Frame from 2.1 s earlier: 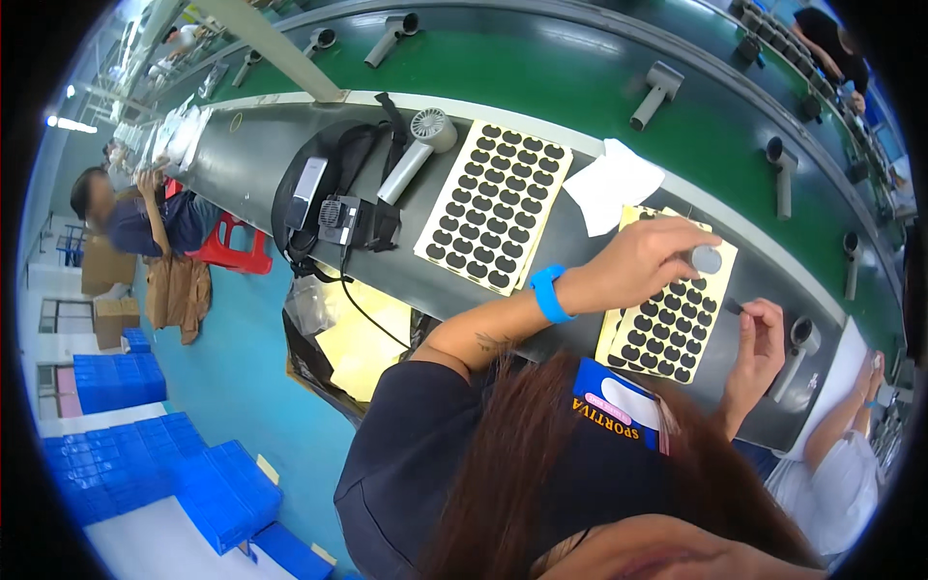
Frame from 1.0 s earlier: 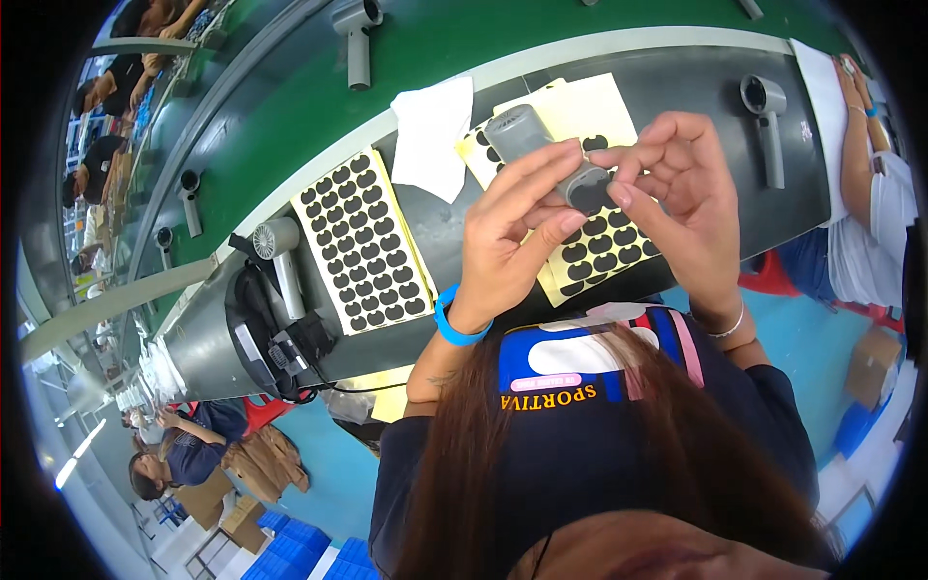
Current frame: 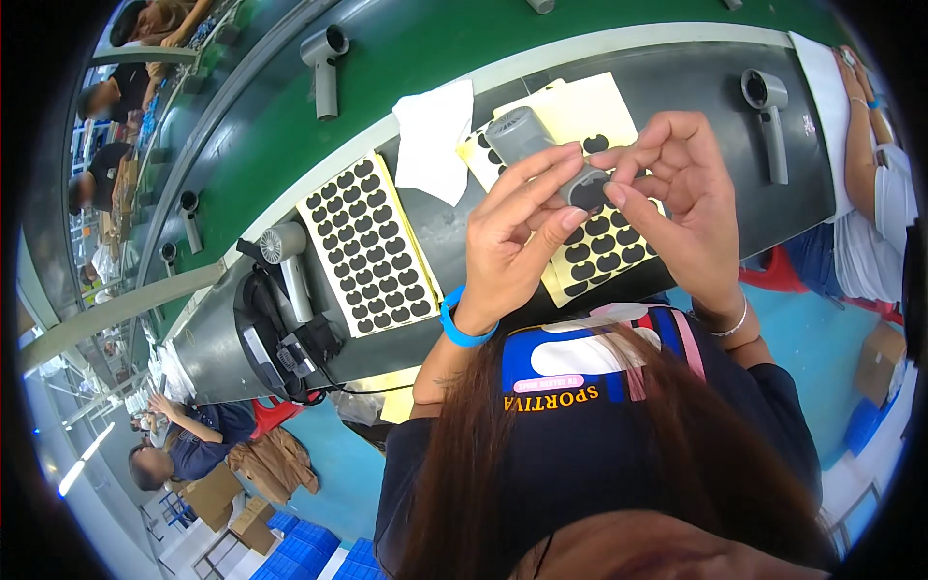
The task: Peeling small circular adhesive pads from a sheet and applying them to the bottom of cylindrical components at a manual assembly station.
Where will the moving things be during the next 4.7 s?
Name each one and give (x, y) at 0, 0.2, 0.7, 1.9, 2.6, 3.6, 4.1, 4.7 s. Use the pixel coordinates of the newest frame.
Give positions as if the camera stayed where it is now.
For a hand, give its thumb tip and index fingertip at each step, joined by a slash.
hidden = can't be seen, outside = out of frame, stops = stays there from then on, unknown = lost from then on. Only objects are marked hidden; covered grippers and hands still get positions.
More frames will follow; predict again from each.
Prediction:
gray handheld fan housing: (539, 152) (539, 153) (546, 156) (476, 169) (456, 140) (426, 29) (359, 9) (359, 9)
gray handheld fan housing: (541, 4) (541, 4) (541, 4) (541, 4) (541, 4) (541, 4) (293, 77) (466, 132)
black round adhesive pad: (589, 194) (586, 195) (582, 203) (520, 172) (518, 164) (486, 66) hidden hidden
left hand: (577, 214)/(578, 160) (574, 206)/(575, 161) (566, 199)/(572, 166) (506, 146)/(509, 151) (478, 128)/(511, 135) (451, 119)/(421, 77) (322, 78)/(304, 68) (488, 148)/(469, 101)
right hand: (616, 190)/(636, 138) (612, 195)/(633, 143) (602, 204)/(621, 149) (529, 176)/(509, 147) (554, 162)/(501, 125) (510, 45)/(450, 31) (553, 56)/(527, 34) (549, 146)/(549, 136)

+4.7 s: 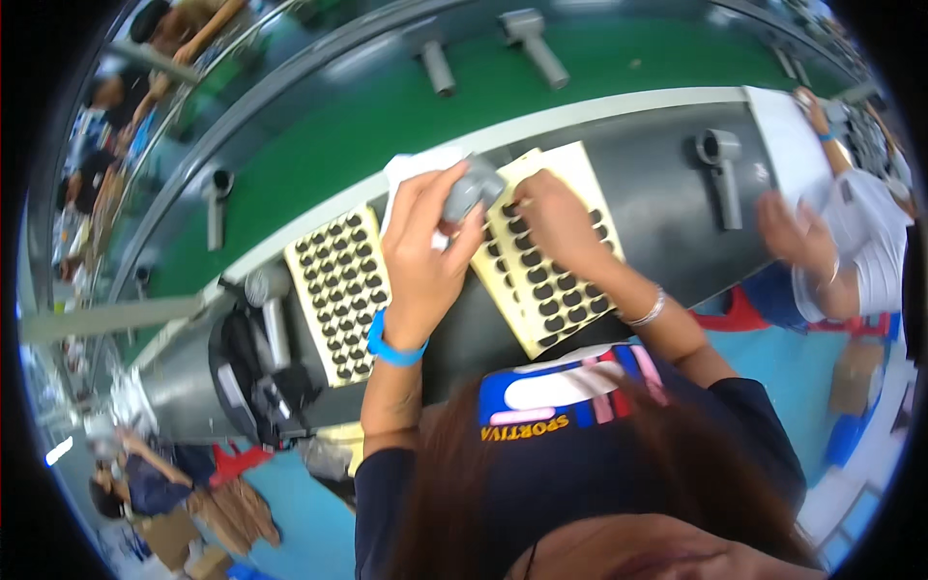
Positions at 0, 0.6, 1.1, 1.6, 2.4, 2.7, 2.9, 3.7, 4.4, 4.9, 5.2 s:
gray handheld fan housing: (471, 191) (499, 172) (522, 171) (497, 191) (508, 189) (495, 176) (491, 175) (482, 187) (530, 200) (485, 205) (495, 213)
gray handheld fan housing: (532, 43) (532, 43) (532, 43) (532, 43) (655, 117) (674, 157) (668, 158) stops
black round adhesive pad: (512, 210) (517, 197) (524, 196) hidden hidden (681, 184) (678, 182) (673, 194) (605, 201) (575, 211) (555, 246)
left hand: (474, 209)/(462, 167) (455, 205)/(441, 166) (471, 212)/(461, 170) (498, 240)/(494, 196) (459, 243)/(449, 204) (435, 205)/(397, 183) (431, 203)/(391, 189) (438, 243)/(407, 204) (523, 244)/(512, 202) (523, 233)/(484, 182) (517, 259)/(510, 214)
right hand: (520, 210)/(521, 201) (530, 197)/(533, 195) (536, 194)/(537, 192) (517, 118)/(522, 85) (652, 160)/(675, 127) (668, 209)/(692, 190) (663, 214)/(686, 194) (683, 208)/(689, 202) (620, 212)/(622, 199) (593, 219)/(595, 200) (577, 246)/(601, 195)

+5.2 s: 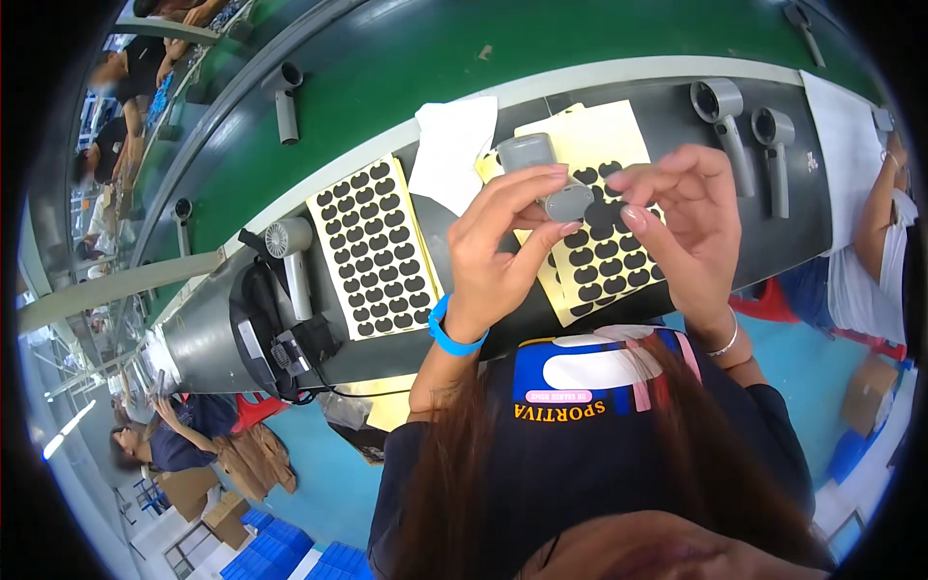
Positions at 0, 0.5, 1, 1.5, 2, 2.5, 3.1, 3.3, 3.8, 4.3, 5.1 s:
gray handheld fan housing: (541, 171) (550, 184) (557, 182) (566, 181) (578, 189) (552, 185) (461, 43) outside (461, 14) stops
black round adhesive pad: (605, 213) (591, 224) (593, 223) (596, 224) (596, 227) (559, 214) hidden hidden hidden hidden hidden
black round adhesive pad: hidden hidden hidden hidden hidden hidden hidden hidden (607, 155) (617, 160) (658, 170)
left hand: (560, 222)/(555, 172) (576, 245)/(573, 193) (579, 242)/(580, 192) (580, 239)/(581, 195) (582, 240)/(583, 199) (549, 227)/(546, 193) (442, 195)/(421, 178) (423, 228)/(415, 214) (594, 211)/(573, 161) (604, 195)/(574, 139) (717, 161)/(748, 167)
right hand: (630, 216)/(661, 162) (615, 222)/(634, 169) (618, 220)/(634, 171) (618, 221)/(637, 175) (623, 220)/(644, 170) (620, 185)/(627, 124) (517, 62)/(474, 49) (537, 18)/(495, 7) (619, 149)/(620, 140) (628, 153)/(632, 150) (671, 203)/(676, 200)

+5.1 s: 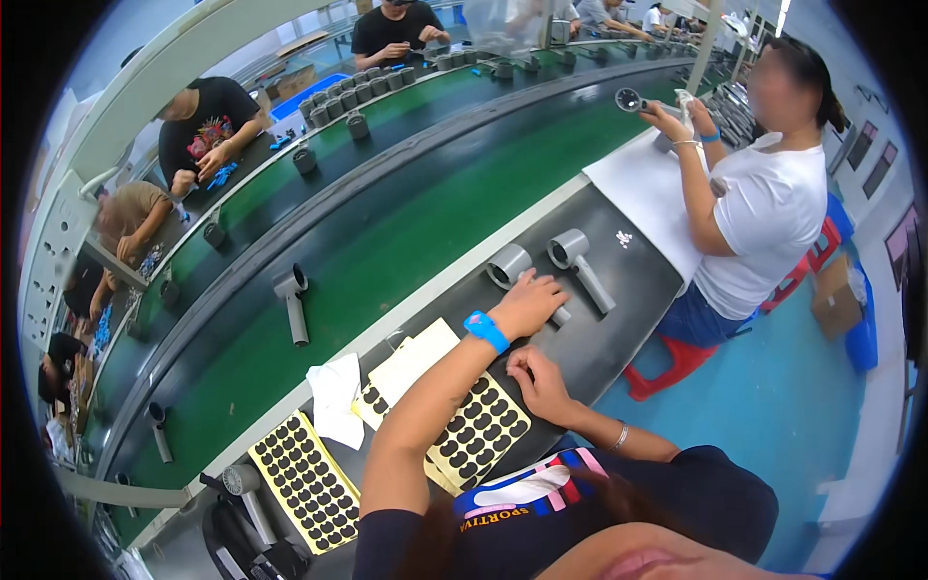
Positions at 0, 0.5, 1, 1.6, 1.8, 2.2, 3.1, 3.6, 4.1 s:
gray handheld fan housing: (523, 281) (426, 326) (403, 374) (405, 375) (404, 375) (404, 373) (409, 374) (416, 376) (405, 383)
black round adhesive pad: (483, 353) (503, 347) (428, 380) (436, 389) (435, 389) (433, 387) (440, 392) (451, 392) (423, 400)
left hand: (542, 308)/(568, 293) (445, 334)/(433, 310) (439, 391)/(419, 358) (448, 408)/(432, 348) (447, 406)/(432, 349) (447, 406)/(434, 348) (455, 399)/(444, 354) (466, 400)/(453, 356) (432, 403)/(431, 383)
right hand: (513, 367)/(516, 363) (506, 345)/(504, 342) (440, 376)/(431, 351) (456, 384)/(450, 341) (456, 384)/(451, 343) (454, 384)/(451, 343) (462, 382)/(449, 342) (468, 380)/(454, 339) (464, 352)/(462, 316)

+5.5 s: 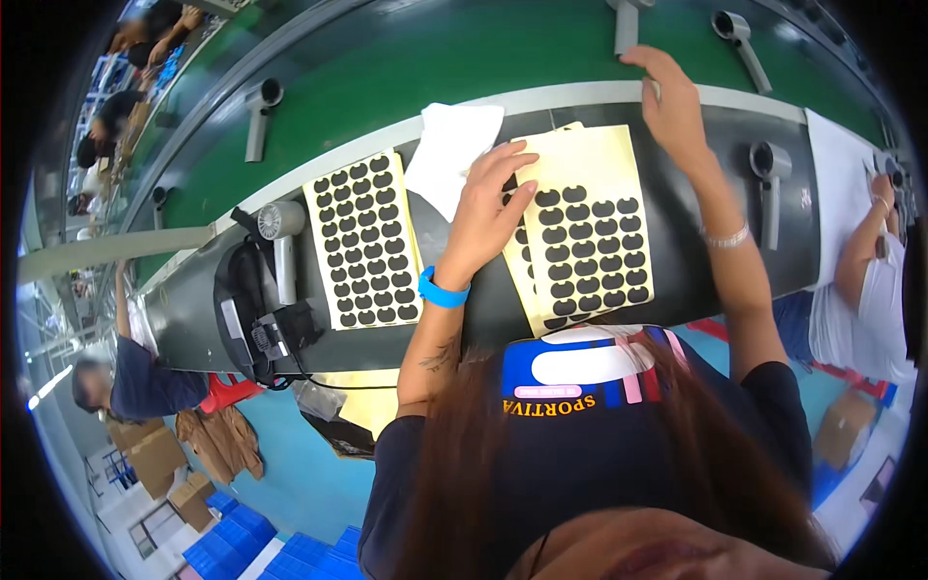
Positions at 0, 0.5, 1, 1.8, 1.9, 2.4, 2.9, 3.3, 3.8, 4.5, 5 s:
gray handheld fan housing: (741, 48) (741, 48) (741, 48) (719, 29) (701, 55) (623, 216) (621, 251) (637, 253) (649, 266) (680, 289) (711, 319)
black round adhesive pad: hidden (573, 199) (641, 168) (633, 180) (635, 180) (650, 241) (634, 271) (640, 270) stops
left hand: (537, 191)/(534, 159) (568, 240)/(553, 175) (610, 123)/(605, 106) (698, 38)/(703, 11) (667, 65)/(668, 19) (607, 255)/(613, 200) (622, 289)/(635, 226) (625, 277)/(641, 228) (624, 272)/(640, 227) (627, 273)/(646, 232) (627, 274)/(650, 236)
right hand: (648, 80)/(628, 59) (581, 200)/(588, 193) (654, 177)/(658, 171) (649, 181)/(652, 176) (651, 181)/(653, 176) (670, 240)/(696, 201) (658, 272)/(692, 237) (660, 271)/(692, 237) (658, 273)/(691, 237) (660, 272)/(693, 236) (668, 269)/(705, 232)

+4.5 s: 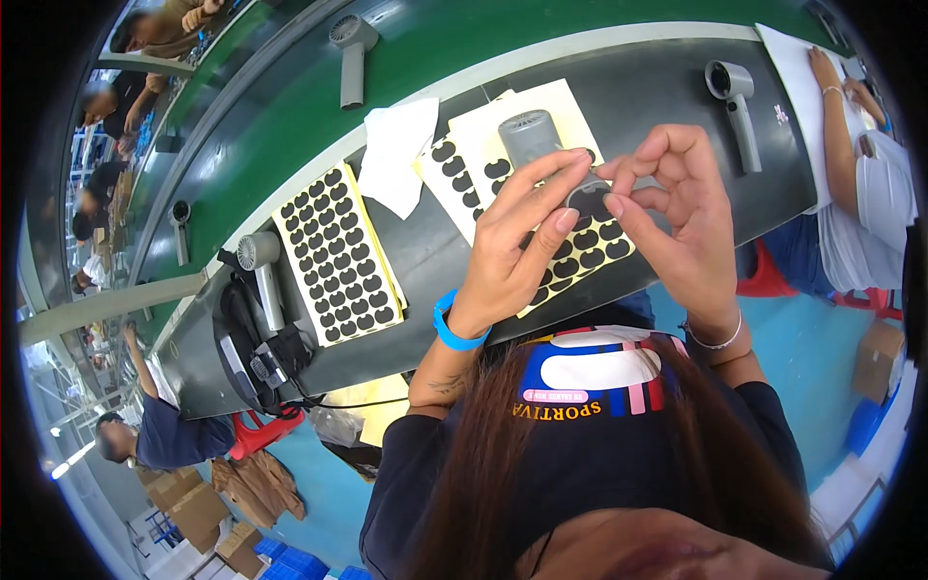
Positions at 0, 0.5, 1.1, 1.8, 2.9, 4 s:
gray handheld fan housing: (548, 152) (581, 158) (550, 147) outside outside outside
black round adhesive pad: (592, 203) (597, 206) (566, 188) (444, 15) hidden hidden
black round adhesive pad: hidden hidden hidden hidden (572, 167) (637, 173)
left hand: (576, 214)/(586, 164) (577, 215)/(593, 168) (549, 195)/(565, 151) (473, 16)/(455, 6) (544, 216)/(536, 149) (722, 108)/(739, 95)
right hand: (613, 202)/(635, 150) (622, 197)/(647, 142) (630, 155)/(649, 97) (590, 159)/(591, 135) (586, 161)/(591, 156) (637, 171)/(638, 167)

